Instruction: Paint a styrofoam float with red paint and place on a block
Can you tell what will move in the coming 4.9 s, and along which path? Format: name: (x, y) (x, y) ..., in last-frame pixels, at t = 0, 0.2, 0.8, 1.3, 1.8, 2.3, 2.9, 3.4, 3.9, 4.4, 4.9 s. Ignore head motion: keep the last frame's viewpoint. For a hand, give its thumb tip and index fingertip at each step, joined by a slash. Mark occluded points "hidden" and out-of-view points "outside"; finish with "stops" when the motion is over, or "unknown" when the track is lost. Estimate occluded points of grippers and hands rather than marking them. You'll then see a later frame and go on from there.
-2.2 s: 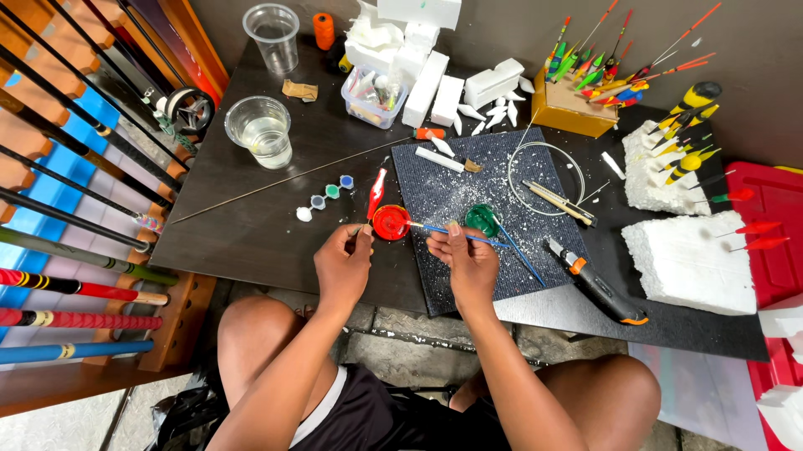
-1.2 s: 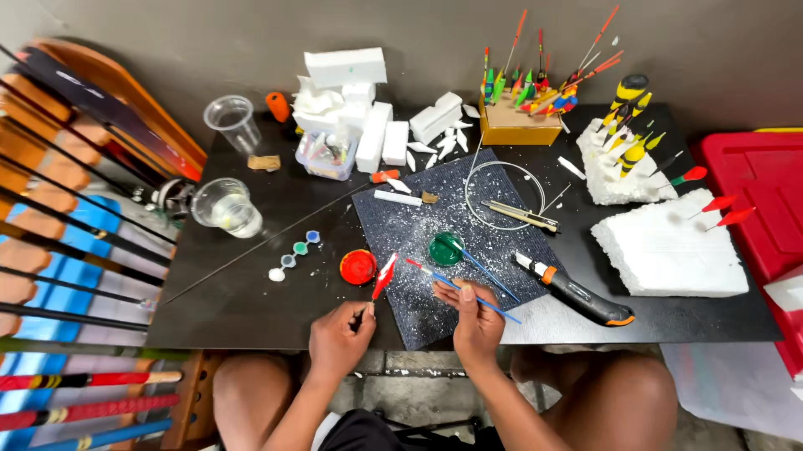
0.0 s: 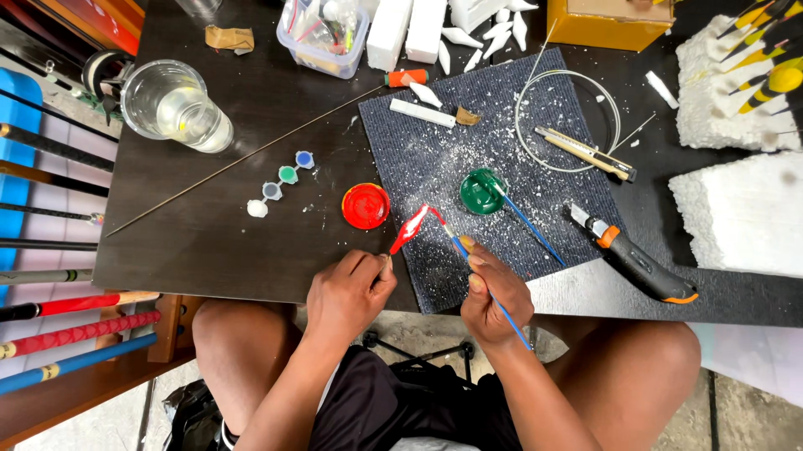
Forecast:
blue paintbrush with red tip: (481, 278) (477, 277) (460, 284) (452, 296) (447, 295) (445, 297) (442, 303) (446, 299) (458, 292) (463, 285) (460, 294)
right hand: (473, 275)/(472, 262) (469, 276)/(468, 262) (452, 285)/(451, 268) (440, 297)/(438, 286) (441, 294)/(439, 280) (436, 295)/(433, 279) (428, 306)/(423, 289) (438, 297)/(434, 283) (447, 298)/(442, 281) (455, 286)/(450, 270) (447, 292)/(442, 281)

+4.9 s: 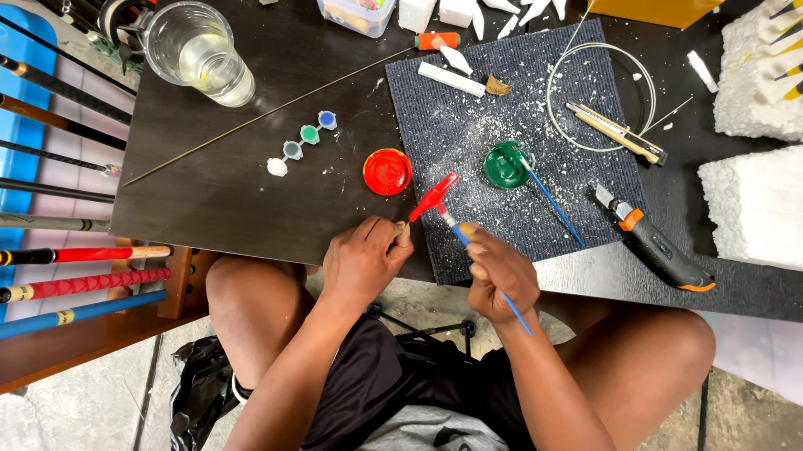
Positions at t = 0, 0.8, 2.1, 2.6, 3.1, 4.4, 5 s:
blue paintbrush with red tip: (483, 266) (493, 248) (500, 245) (496, 251) (496, 255) (493, 256) (500, 254)
right hand: (470, 263)/(466, 251) (486, 253)/(484, 237) (497, 244)/(491, 232) (490, 247)/(485, 234) (484, 258)/(480, 244) (491, 256)/(483, 242) (492, 253)/(486, 240)

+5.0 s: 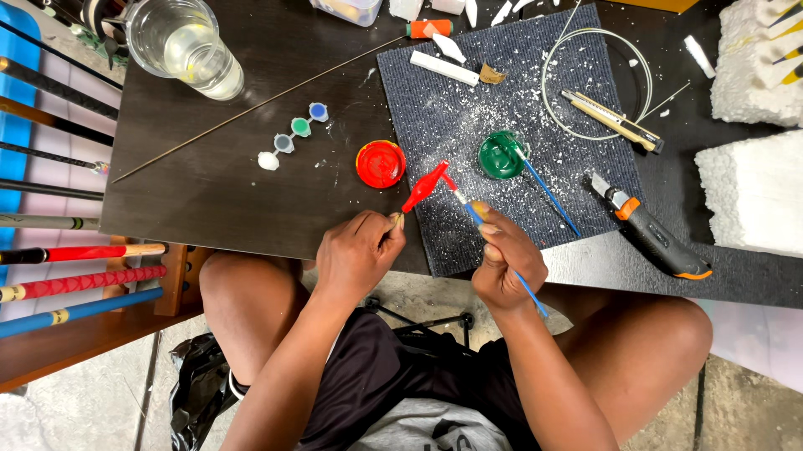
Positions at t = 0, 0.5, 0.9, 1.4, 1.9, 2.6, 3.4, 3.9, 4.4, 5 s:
blue paintbrush with red tip: (494, 246) (497, 236) (500, 229) (502, 238) (498, 234) (486, 240) (496, 235) (494, 236) (491, 236) (505, 222)
right hand: (486, 244)/(480, 231) (494, 237)/(486, 225) (498, 229)/(489, 217) (498, 242)/(491, 229) (496, 235)/(489, 219) (478, 233)/(471, 223) (491, 233)/(483, 223) (489, 232)/(479, 222) (489, 231)/(478, 222) (501, 224)/(488, 215)

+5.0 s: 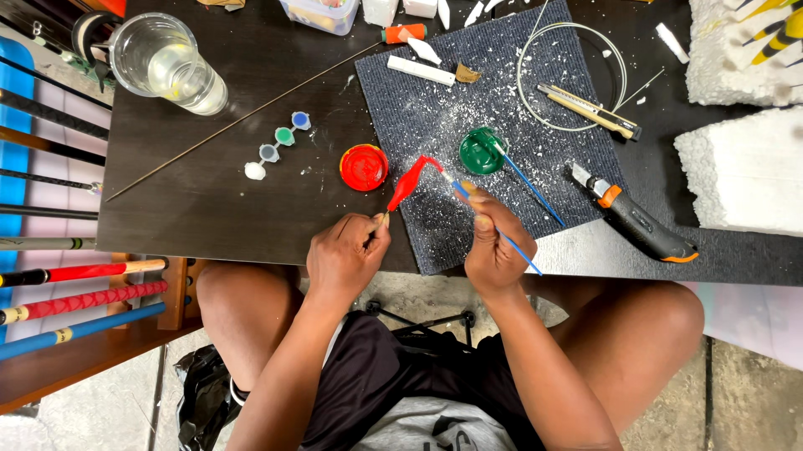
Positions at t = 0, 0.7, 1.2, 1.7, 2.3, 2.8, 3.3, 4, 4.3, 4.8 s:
red-painted styrofoam float: (406, 184) (415, 190) (410, 191) (412, 193) (415, 200) (417, 200) (414, 198) (412, 199) (416, 197) (420, 197)
blue paintbrush with red tip: (486, 217) (491, 222) (512, 205) (521, 207) (543, 220) (536, 230) (518, 243) (532, 221) (511, 221) (503, 226)
left hand: (379, 219)/(374, 232) (378, 222)/(376, 223) (373, 224)/(373, 226) (374, 226)/(374, 228) (371, 227)/(373, 229) (375, 227)/(375, 229) (374, 227)/(377, 229) (372, 230)/(375, 234) (380, 233)/(384, 231) (391, 232)/(394, 235)
right hand: (482, 219)/(469, 210) (490, 217)/(474, 217) (509, 201)/(487, 201) (522, 207)/(499, 206) (549, 218)/(526, 214) (548, 225)/(525, 220) (529, 239)/(509, 235) (534, 222)/(515, 215) (505, 220)/(493, 217) (494, 224)/(478, 222)

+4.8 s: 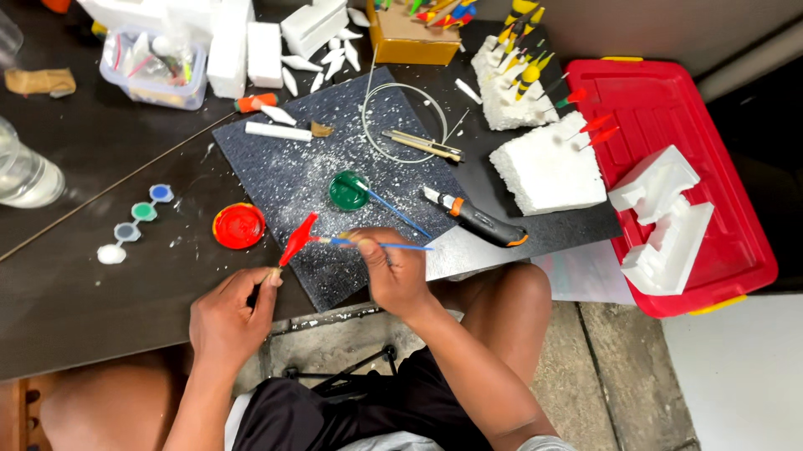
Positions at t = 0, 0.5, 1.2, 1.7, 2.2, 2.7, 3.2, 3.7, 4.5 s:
red-painted styrofoam float: (297, 239) (297, 239) (288, 237) (290, 237) (290, 236) (288, 236) (308, 227) (516, 203) (614, 186)
blue paintbrush with red tip: (369, 244) (374, 243) (355, 258) (374, 249) (384, 246) (415, 233) (454, 235) (554, 232) (636, 209)
left hand: (276, 278)/(279, 280) (268, 276)/(274, 277) (262, 277)/(266, 278) (261, 276)/(264, 282) (262, 275)/(264, 282) (260, 276)/(265, 283) (289, 269)/(302, 274) (497, 229)/(506, 238) (583, 209)/(581, 217)
right hand: (361, 244)/(348, 246) (360, 247)/(343, 244) (348, 255)/(335, 257) (368, 249)/(351, 248) (382, 243)/(368, 244) (421, 235)/(405, 225) (437, 241)/(438, 234) (533, 238)/(532, 227) (617, 208)/(614, 203)

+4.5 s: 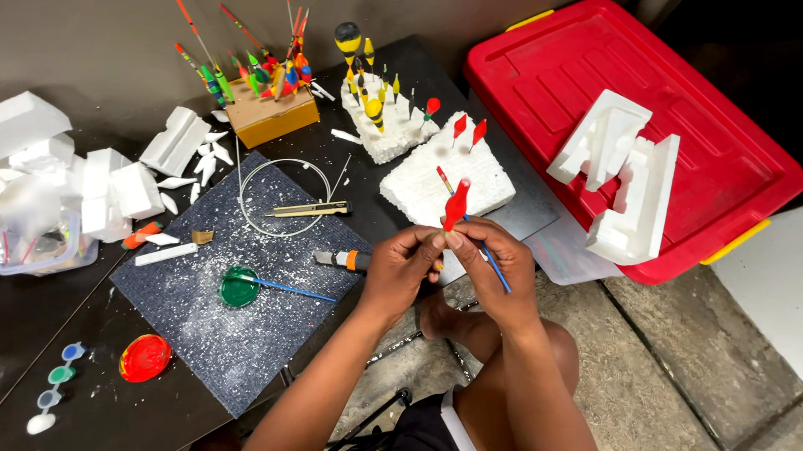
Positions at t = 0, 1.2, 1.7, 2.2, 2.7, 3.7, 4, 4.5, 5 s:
red-painted styrofoam float: (455, 207) (470, 181) (451, 183) (456, 167) (447, 151) (438, 135) stops
blue paintbrush with red tip: (473, 229) (492, 215) (503, 213) (516, 214) (534, 205) (516, 189) stops
left hand: (443, 237)/(450, 243) (458, 219)/(455, 216) (460, 221)/(458, 217) (457, 213)/(451, 208) (450, 177)/(444, 173) (436, 156)/(434, 159) stops
right hand: (452, 236)/(451, 230) (473, 219)/(470, 207) (481, 217)/(481, 206) (502, 213)/(495, 208) (525, 197)/(518, 192) (499, 187)/(501, 179) (494, 195)/(496, 184) stops

